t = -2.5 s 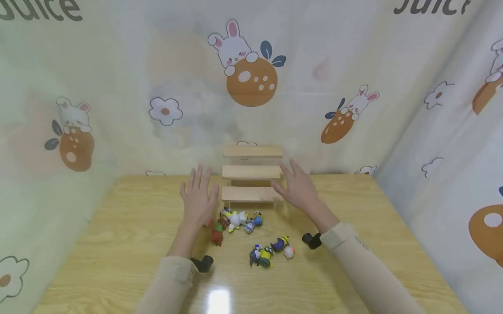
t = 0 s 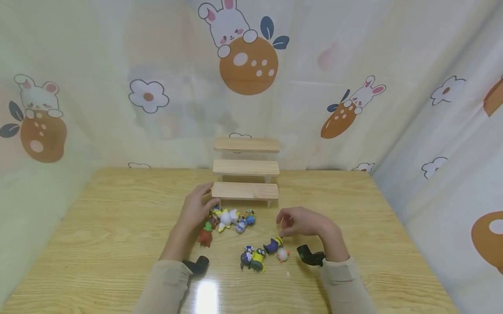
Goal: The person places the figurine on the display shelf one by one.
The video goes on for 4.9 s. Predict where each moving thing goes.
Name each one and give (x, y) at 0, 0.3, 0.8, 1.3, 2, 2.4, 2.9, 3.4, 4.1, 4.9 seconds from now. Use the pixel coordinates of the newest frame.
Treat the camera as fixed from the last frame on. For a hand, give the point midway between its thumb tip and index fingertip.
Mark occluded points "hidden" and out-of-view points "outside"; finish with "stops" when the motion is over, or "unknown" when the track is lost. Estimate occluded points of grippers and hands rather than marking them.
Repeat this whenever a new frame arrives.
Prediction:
small round white figurine: (283, 255) (283, 255) (283, 254) (283, 249) (283, 243) stops
right hand: (287, 227) (286, 239) (286, 244) (283, 245) (284, 237) (267, 216) (207, 232) (204, 221) (217, 217) (215, 215)

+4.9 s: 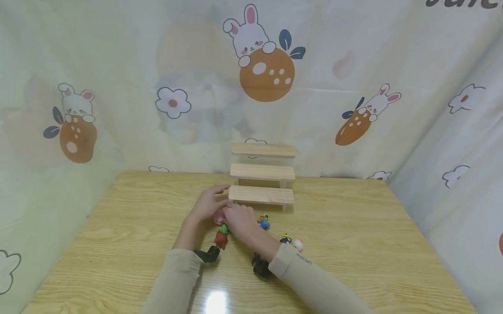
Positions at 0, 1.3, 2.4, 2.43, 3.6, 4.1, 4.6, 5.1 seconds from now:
pink pig figurine: (219, 218) (249, 236) (252, 245) (252, 246) (260, 238) (266, 228) (270, 202) (258, 155)
right hand: (231, 217) (264, 230) (257, 241) (257, 242) (266, 237) (270, 226) (275, 201) (262, 156)

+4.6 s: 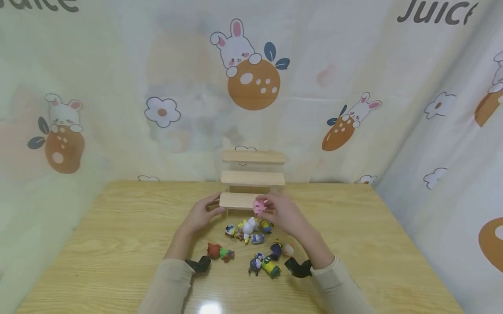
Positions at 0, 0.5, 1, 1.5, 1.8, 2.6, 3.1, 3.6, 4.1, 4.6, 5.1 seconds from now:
pink pig figurine: (260, 207) (246, 161) (237, 150) (233, 156) (234, 155) (229, 153) stops
right hand: (265, 206) (251, 161) (242, 150) (239, 154) (239, 156) (236, 151) (260, 163) (290, 195) (298, 203) (296, 213) (287, 221)

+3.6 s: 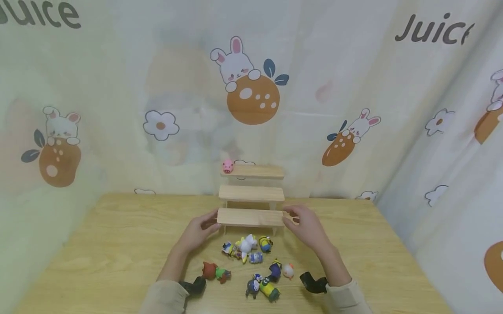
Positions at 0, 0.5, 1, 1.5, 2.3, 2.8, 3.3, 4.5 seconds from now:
small round white figurine: (288, 271) (288, 271) (288, 271) (288, 271) (288, 271) (289, 266) (288, 265) (288, 247)
right hand: (290, 210) (298, 219) (296, 228) (286, 237) (289, 255) (292, 263) (292, 263) (290, 244)

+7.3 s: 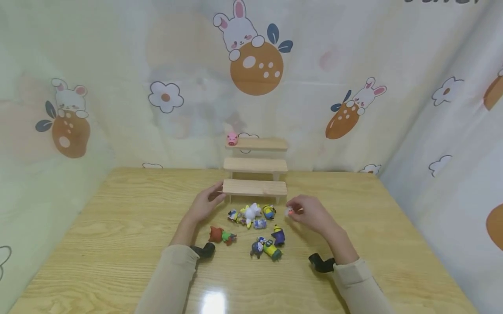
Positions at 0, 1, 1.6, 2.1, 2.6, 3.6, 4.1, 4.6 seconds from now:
small round white figurine: (290, 211) (270, 152) (258, 139) (249, 139) (246, 140) stops
right hand: (295, 209) (275, 151) (263, 138) (256, 136) (253, 138) (253, 138) (253, 137) (262, 146)

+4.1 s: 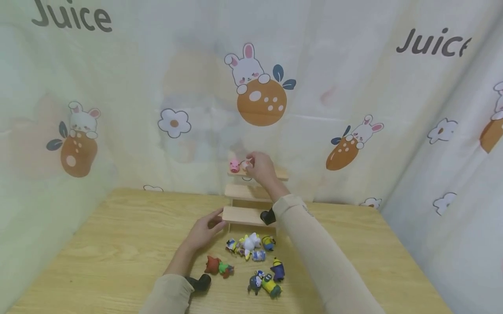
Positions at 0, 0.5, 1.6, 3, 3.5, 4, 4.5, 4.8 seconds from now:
right hand: (256, 162) (264, 171) (288, 227) (278, 241) (276, 240) (278, 242) stops

